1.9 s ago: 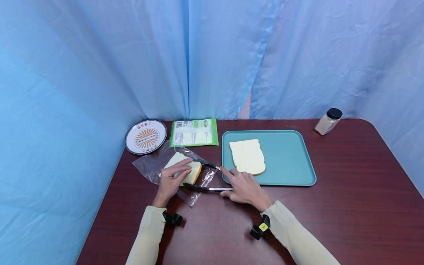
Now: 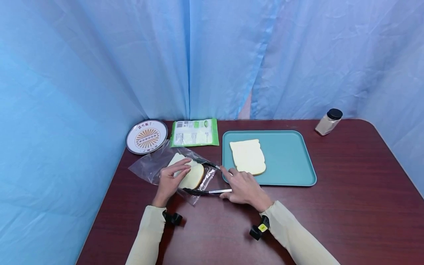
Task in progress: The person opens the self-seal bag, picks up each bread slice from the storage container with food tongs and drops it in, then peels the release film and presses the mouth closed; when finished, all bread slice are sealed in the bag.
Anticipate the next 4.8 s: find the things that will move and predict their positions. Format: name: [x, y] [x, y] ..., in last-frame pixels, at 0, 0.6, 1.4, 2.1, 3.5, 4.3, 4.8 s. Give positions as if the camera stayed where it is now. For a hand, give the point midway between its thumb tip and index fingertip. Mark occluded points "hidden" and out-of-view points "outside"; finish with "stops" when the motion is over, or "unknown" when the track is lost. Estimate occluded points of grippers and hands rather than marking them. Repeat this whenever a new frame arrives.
black-tipped metal tongs: [215, 180] [217, 180] [218, 180] [214, 179] [225, 181] [263, 185] [282, 188]
right hand: [223, 180] [225, 180] [226, 180] [222, 179] [233, 181] [269, 185] [288, 191]

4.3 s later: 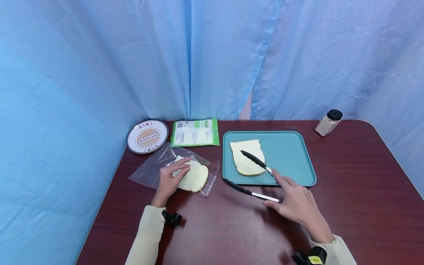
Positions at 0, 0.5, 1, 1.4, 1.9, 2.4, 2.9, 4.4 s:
black-tipped metal tongs: [263, 185] [282, 189] [280, 192] [276, 192] [270, 188] [265, 186] [262, 183] [263, 179]
right hand: [269, 185] [287, 191] [286, 196] [281, 195] [276, 193] [271, 192] [268, 186] [268, 182]

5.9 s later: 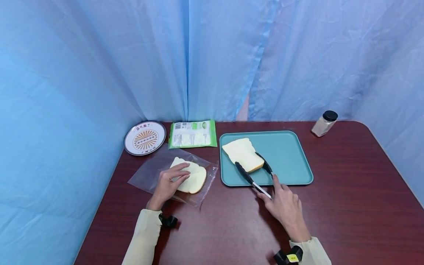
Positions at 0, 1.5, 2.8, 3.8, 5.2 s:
black-tipped metal tongs: [264, 180] [269, 199] [251, 210] [241, 207] [223, 191]
white bread slice: [243, 155] [239, 171] [216, 190] [206, 189] [195, 179]
right hand: [269, 183] [277, 204] [259, 213] [247, 208] [231, 193]

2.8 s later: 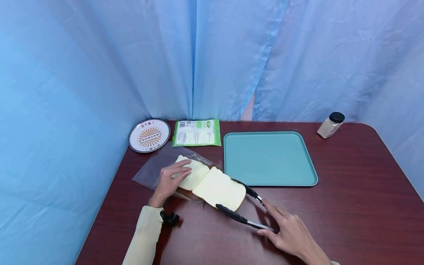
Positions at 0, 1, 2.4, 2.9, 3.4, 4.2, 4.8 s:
black-tipped metal tongs: [254, 211] [244, 206] [226, 191] [224, 190] [226, 189] [227, 188] [223, 189]
white bread slice: [219, 189] [210, 188] [199, 178] [196, 176] stops
right hand: [262, 214] [251, 208] [234, 193] [232, 192] [233, 191] [235, 190] [231, 191]

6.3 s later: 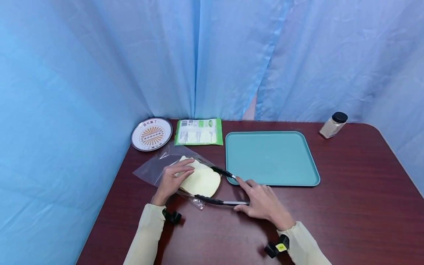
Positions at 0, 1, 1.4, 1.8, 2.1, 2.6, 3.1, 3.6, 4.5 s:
black-tipped metal tongs: [229, 190] [229, 191] [229, 191] [225, 190] [223, 189] [220, 188] [217, 188] [215, 186] [221, 188]
white bread slice: [201, 178] [202, 179] [200, 179] [198, 178] [197, 177] [195, 176] [193, 175] stops
right hand: [238, 191] [238, 193] [237, 192] [234, 192] [231, 191] [228, 190] [225, 189] [223, 187] [229, 190]

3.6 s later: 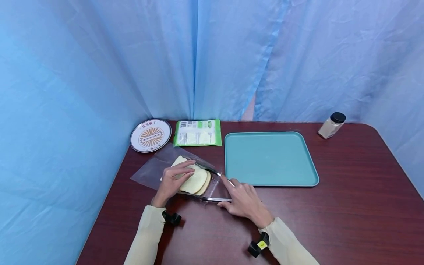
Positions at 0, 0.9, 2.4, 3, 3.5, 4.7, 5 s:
black-tipped metal tongs: [214, 187] [221, 189] [305, 178] [343, 175] [354, 177] stops
right hand: [222, 188] [229, 190] [310, 181] [348, 178] [356, 183] [349, 171] [307, 162]

